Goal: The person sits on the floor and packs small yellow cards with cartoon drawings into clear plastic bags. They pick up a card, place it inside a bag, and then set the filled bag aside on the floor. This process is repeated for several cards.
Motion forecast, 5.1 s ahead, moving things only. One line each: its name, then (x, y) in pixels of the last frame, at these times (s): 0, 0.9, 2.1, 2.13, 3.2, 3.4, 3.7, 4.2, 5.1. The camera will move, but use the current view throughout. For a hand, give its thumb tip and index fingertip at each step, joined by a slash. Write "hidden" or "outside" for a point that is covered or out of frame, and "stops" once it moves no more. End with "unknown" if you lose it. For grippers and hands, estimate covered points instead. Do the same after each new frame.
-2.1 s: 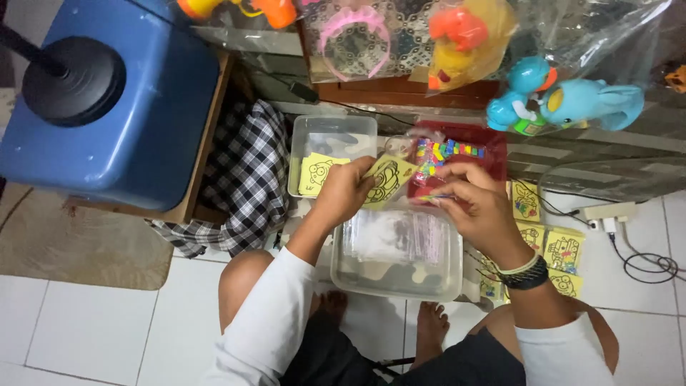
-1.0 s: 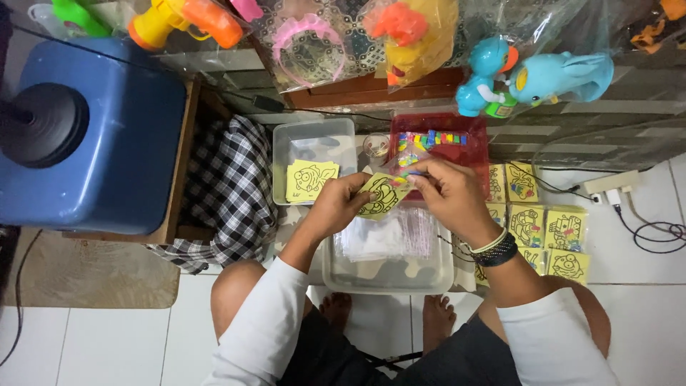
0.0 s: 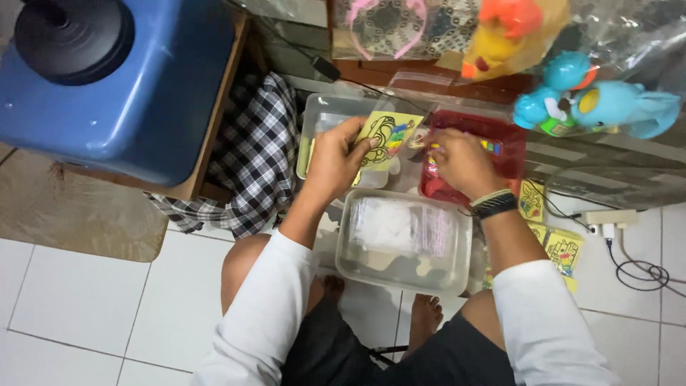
yellow card with vehicle drawing: (387, 139) (376, 131) (416, 164) (419, 166) (441, 192) (443, 191) (440, 189) stops
clear plastic bag: (394, 125) (384, 117) (425, 154) (428, 156) (456, 184) (449, 183) (445, 181) (446, 181) (443, 168)
strip of colorful paint pots: (398, 135) (385, 131) (426, 163) (429, 164) (457, 196) (454, 195) (454, 192) (446, 195) (431, 200)
small thin stick: hidden hidden (492, 163) (497, 163) (476, 168) hidden hidden hidden hidden
left hand: (374, 144)/(380, 128) (363, 139)/(370, 122) (403, 166)/(412, 153) (405, 168)/(414, 156) (431, 190)/(439, 181) (431, 189)/(438, 179) (431, 187)/(437, 177) (442, 185)/(450, 165) (422, 156)/(426, 132)
right hand: (433, 154)/(429, 145) (430, 153)/(428, 150) (512, 170)/(519, 176) (518, 168)/(526, 173) (491, 154)/(487, 148) (492, 157)/(485, 148) (496, 167)/(487, 152) (461, 179)/(463, 177) (468, 164)/(465, 181)

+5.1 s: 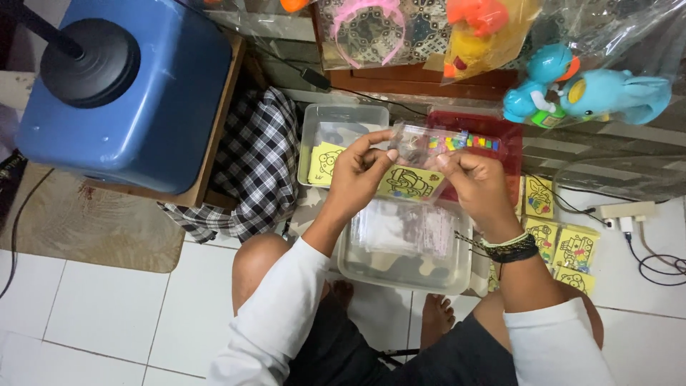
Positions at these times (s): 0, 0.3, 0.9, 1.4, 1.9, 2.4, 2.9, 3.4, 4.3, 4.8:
yellow card with vehicle drawing: (411, 182) (413, 186) (407, 175) (403, 174) (402, 177) (400, 179) (409, 176) (415, 170) (649, 253) (565, 286)
clear plastic bag: (415, 165) (417, 170) (410, 169) (406, 170) (403, 176) (401, 178) (409, 176) (415, 170) (649, 253) (565, 286)
strip of colorful paint pots: (405, 195) (404, 204) (395, 188) (395, 186) (394, 192) (394, 193) (407, 196) (422, 195) (634, 275) (558, 298)
left hand: (394, 154)/(396, 133) (405, 169)/(398, 117) (397, 163)/(403, 152) (396, 163)/(404, 150) (393, 164)/(394, 155) (391, 162)/(390, 157) (386, 170)/(387, 163) (391, 165)/(389, 159) (369, 258)/(381, 244) (362, 270)/(378, 240)
right hand: (438, 160)/(436, 176) (447, 148)/(435, 165) (443, 160)/(465, 120) (428, 168)/(430, 151) (430, 168)/(430, 162) (426, 168)/(428, 169) (438, 160)/(442, 150) (437, 169)/(445, 156) (651, 264)/(663, 262) (573, 292)/(575, 286)

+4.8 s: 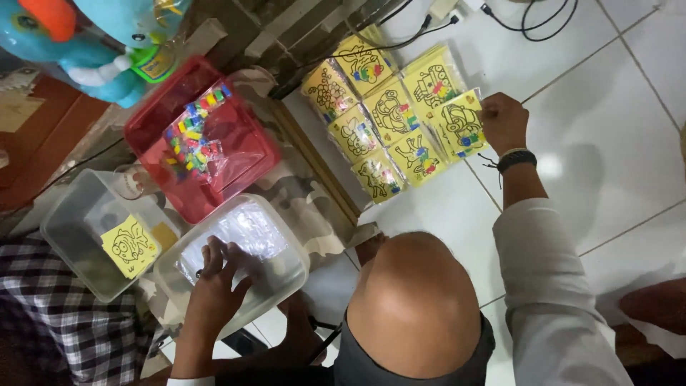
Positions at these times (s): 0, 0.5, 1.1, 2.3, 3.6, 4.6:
yellow card with fish drawing: (131, 246) (131, 246) (131, 246) (131, 246) (157, 219) (141, 228)
clear plastic bag: hidden hidden hidden (227, 270) (146, 282) (199, 268)
left hand: (248, 285)/(238, 250) (243, 280)/(231, 248) (247, 267)/(230, 239) (218, 255)/(218, 247) (148, 292)/(148, 278) (193, 273)/(197, 263)
right hand: (486, 116)/(483, 109) (475, 111)/(479, 98) (238, 209)/(212, 180) (191, 238)/(172, 219) (190, 209)/(173, 183) (219, 197)/(181, 149)

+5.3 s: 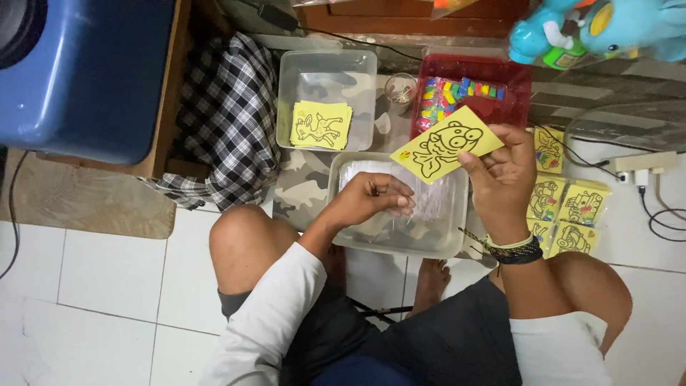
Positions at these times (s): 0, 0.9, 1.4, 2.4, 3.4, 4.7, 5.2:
yellow card with fish drawing: (447, 145) (410, 174) (382, 197) (377, 143) (384, 133) (396, 132) (407, 137)
clear plastic bag: (409, 202) (407, 197) (396, 190) (387, 128) (396, 118) (410, 120) (419, 127)
strip of colorful paint pots: hidden hidden hidden hidden (443, 111) (432, 128) (440, 117)
left hand: (404, 201)/(411, 192) (393, 196)/(395, 188) (391, 194)/(392, 188) (372, 149)/(373, 145) (376, 139)/(379, 131) (389, 140)/(396, 128) (394, 145)/(404, 134)
right hand: (463, 152)/(494, 129) (445, 160)/(446, 150) (410, 195)/(411, 182) (455, 126)/(461, 107) (444, 117)/(446, 115) (436, 128)/(434, 125) (444, 104)/(444, 105)

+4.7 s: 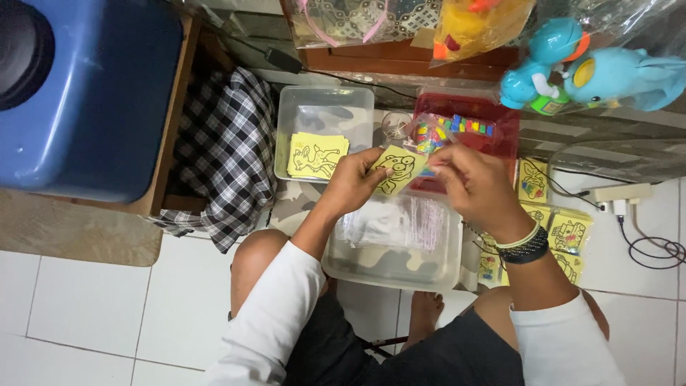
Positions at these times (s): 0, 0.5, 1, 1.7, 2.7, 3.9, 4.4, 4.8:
yellow card with fish drawing: (396, 170) (405, 175) (409, 176) (416, 189) (427, 186) (338, 121) (341, 117) (346, 117)
clear plastic bag: (408, 159) (417, 166) (418, 167) (422, 179) (438, 171) (342, 102) (345, 97) (352, 97)
strip of colorful paint pots: (431, 169) (438, 160) (429, 160) (427, 179) (433, 176) (343, 144) (340, 139) (347, 140)
left hand: (387, 175)/(394, 165) (392, 180)/(402, 170) (398, 180)/(406, 169) (416, 189)/(416, 183) (427, 181)/(433, 158) (330, 115)/(332, 105) (331, 113)/(336, 103) (337, 112)/(342, 101)
right hand: (435, 169)/(433, 166) (442, 149)/(442, 149) (435, 157)/(437, 145) (444, 166)/(438, 156) (455, 161)/(454, 124) (415, 131)/(406, 125) (398, 148)/(408, 133) (395, 131)/(396, 123)

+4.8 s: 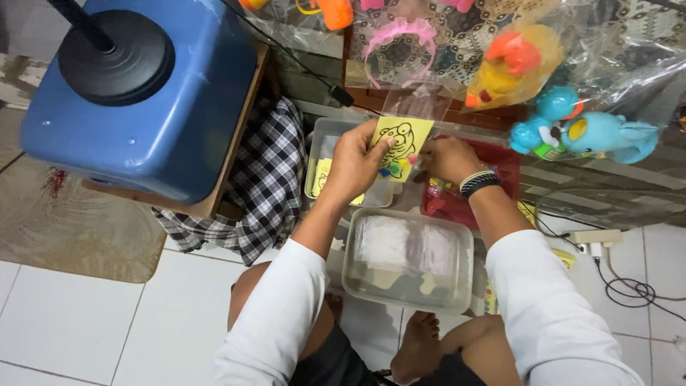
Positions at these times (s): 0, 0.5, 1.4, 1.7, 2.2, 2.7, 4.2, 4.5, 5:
yellow card with fish drawing: (399, 148) (398, 149) (412, 164) (434, 189) (453, 206) (459, 207) (445, 195) (441, 193) (441, 191)
clear plastic bag: (406, 132) (404, 132) (420, 149) (443, 178) (463, 196) (468, 193) (451, 178) (444, 188) (442, 191)
strip of colorful paint pots: (397, 167) (397, 168) (408, 182) (424, 203) (446, 225) (455, 225) (446, 212) (441, 208) (440, 206)
small thin stick: hidden hidden (500, 152) (501, 156) (475, 178) hidden hidden hidden hidden
left hand: (392, 143)/(396, 134) (391, 142)/(395, 129) (404, 158)/(409, 149) (426, 187)/(427, 180) (452, 204)/(454, 195) (448, 201)/(450, 192) (436, 180)/(445, 164) (435, 178)/(443, 162) (434, 175)/(435, 169)
right hand: (421, 165)/(420, 158) (423, 161)/(420, 156) (516, 144)/(525, 136) (514, 151)/(522, 151) (480, 175)/(480, 174) (492, 189)/(508, 149) (494, 166)/(505, 132) (470, 184)/(470, 163) (475, 180)/(473, 174)

